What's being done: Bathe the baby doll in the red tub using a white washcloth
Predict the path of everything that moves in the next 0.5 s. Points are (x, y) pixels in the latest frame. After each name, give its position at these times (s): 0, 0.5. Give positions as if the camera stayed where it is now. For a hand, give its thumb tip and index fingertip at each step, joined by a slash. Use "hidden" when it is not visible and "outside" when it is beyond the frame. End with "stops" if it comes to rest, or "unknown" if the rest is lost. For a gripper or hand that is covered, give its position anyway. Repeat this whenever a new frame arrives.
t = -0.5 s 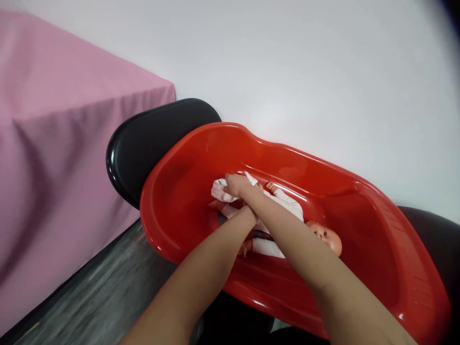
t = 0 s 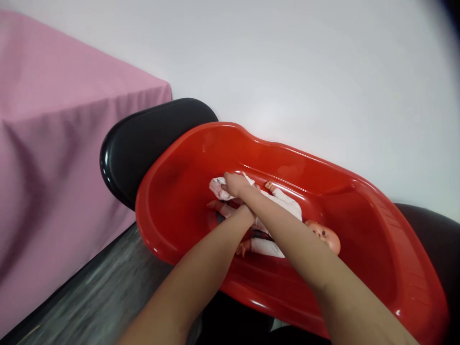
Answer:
white diaper with yellow print: (227, 187) (252, 157)
right hand: (222, 186)/(226, 181) (274, 151)/(266, 151)

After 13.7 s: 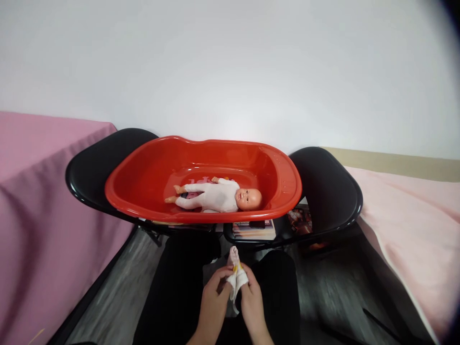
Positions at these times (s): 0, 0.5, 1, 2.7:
white diaper with yellow print: (235, 276) (229, 280) (234, 307) (228, 311)
left hand: (233, 280)/(236, 275) (235, 294)/(243, 280) (227, 288)/(230, 284) unknown
right hand: (238, 274)/(235, 263) (241, 278)/(233, 267) (248, 281)/(240, 278) (233, 287)/(227, 276)

